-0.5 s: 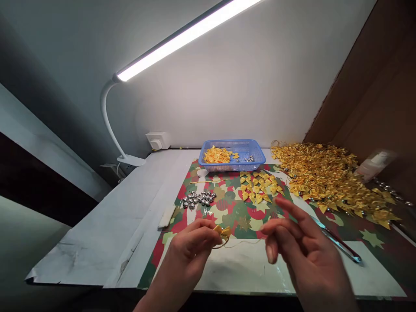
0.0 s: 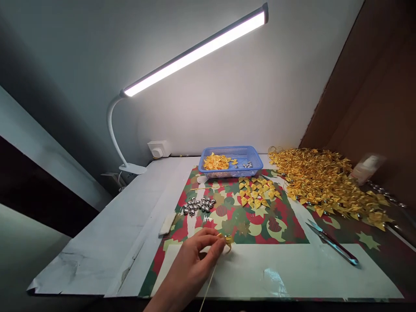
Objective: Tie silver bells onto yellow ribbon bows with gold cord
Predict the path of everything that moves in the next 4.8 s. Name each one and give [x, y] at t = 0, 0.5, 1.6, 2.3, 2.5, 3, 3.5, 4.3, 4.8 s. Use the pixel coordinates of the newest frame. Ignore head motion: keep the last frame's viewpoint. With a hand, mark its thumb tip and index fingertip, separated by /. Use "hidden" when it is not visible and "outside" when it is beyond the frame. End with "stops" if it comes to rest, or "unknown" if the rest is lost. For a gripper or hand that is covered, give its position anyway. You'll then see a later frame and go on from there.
length of gold cord: [209, 284] hidden [228, 258] [220, 259] [222, 258] [226, 254] [222, 245] [249, 235] [251, 237]
left hand: [229, 239]/[231, 256] [228, 244]/[226, 250] [230, 243]/[227, 257] [225, 244]/[229, 254] [222, 245]/[231, 252] [221, 242]/[229, 251] [218, 234]/[221, 242] [224, 234]/[220, 244] [222, 241]/[216, 251]

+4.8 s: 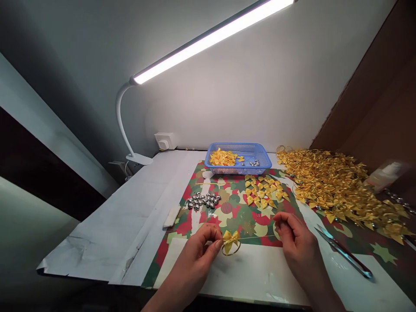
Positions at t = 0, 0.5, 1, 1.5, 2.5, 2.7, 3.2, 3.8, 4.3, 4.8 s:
yellow ribbon bow with silver bell: [231, 239] [231, 239] [250, 258] [250, 258] [246, 251] [248, 249] [243, 248] [242, 248] [243, 248] [246, 248]
length of gold cord: [257, 237] [253, 235] [271, 261] [264, 257] [259, 244] [252, 238] [236, 237] [239, 240] [240, 238] [243, 236]
left hand: [227, 239]/[220, 248] [223, 233]/[217, 238] [213, 229]/[211, 238] [242, 238]/[248, 245] [256, 236]/[258, 246] [255, 238]/[255, 244] [232, 227]/[233, 229] [242, 231]/[237, 251] [239, 228]/[240, 228] [244, 235]/[245, 244]
right hand: [281, 221]/[273, 220] [277, 225]/[266, 226] [277, 226]/[267, 229] [272, 246]/[264, 254] [268, 249]/[258, 239] [247, 250]/[244, 252] [249, 249]/[252, 267] [249, 253]/[247, 269] [252, 252]/[251, 267] [253, 251]/[254, 269]

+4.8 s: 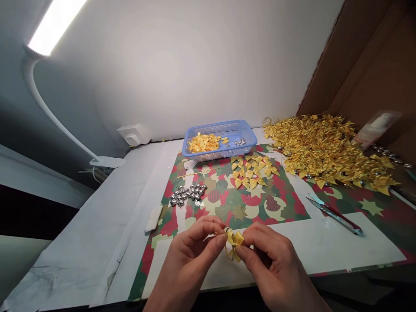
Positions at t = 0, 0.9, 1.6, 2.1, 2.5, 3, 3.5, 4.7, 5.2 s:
yellow ribbon bow with silver bell: [234, 243] [224, 244] [221, 240] [221, 248] [218, 244] [207, 233] [203, 233] [227, 256] [233, 249]
length of gold cord: [228, 232] [238, 239] [232, 241] [227, 244] [228, 245] [232, 239] [238, 237] [265, 232] [268, 224]
left hand: [228, 232]/[229, 242] [215, 226]/[218, 246] [211, 236]/[211, 231] [219, 237]/[213, 244] [219, 234]/[213, 248] [208, 225]/[200, 240] [204, 226]/[200, 239] [228, 252]/[236, 246] [225, 246]/[235, 257]
right hand: [241, 246]/[243, 265] [250, 236]/[253, 260] [240, 240]/[243, 261] [239, 244]/[239, 264] [242, 245]/[245, 267] [259, 242]/[266, 265] [271, 240]/[272, 261] [295, 219]/[294, 233] [298, 203]/[296, 213]

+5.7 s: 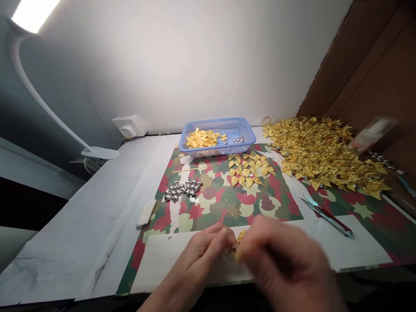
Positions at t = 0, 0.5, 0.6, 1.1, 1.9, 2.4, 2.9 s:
yellow ribbon bow with silver bell: [237, 243] [229, 232] [227, 234] [223, 235] [219, 232] [216, 234] [215, 233]
length of gold cord: [251, 253] [241, 289] [240, 283] [239, 258] [238, 230] [245, 230] [246, 224]
left hand: [233, 235]/[240, 259] [230, 236]/[231, 249] [226, 236]/[228, 249] [218, 230]/[218, 247] [220, 229]/[221, 243] [213, 229]/[212, 238] [219, 226]/[205, 240]
right hand: [244, 253]/[244, 278] [246, 247]/[234, 239] [242, 242]/[232, 243] [242, 240]/[227, 243] [268, 207]/[266, 217] [278, 198]/[280, 202] [275, 205]/[273, 210]

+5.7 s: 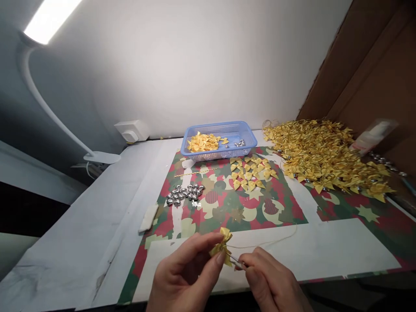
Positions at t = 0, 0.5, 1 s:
red-handled thread snips: [242, 265] [244, 255] [244, 251]
right hand: [246, 264]/[237, 277] [246, 257]/[240, 271] [250, 251]/[244, 268]

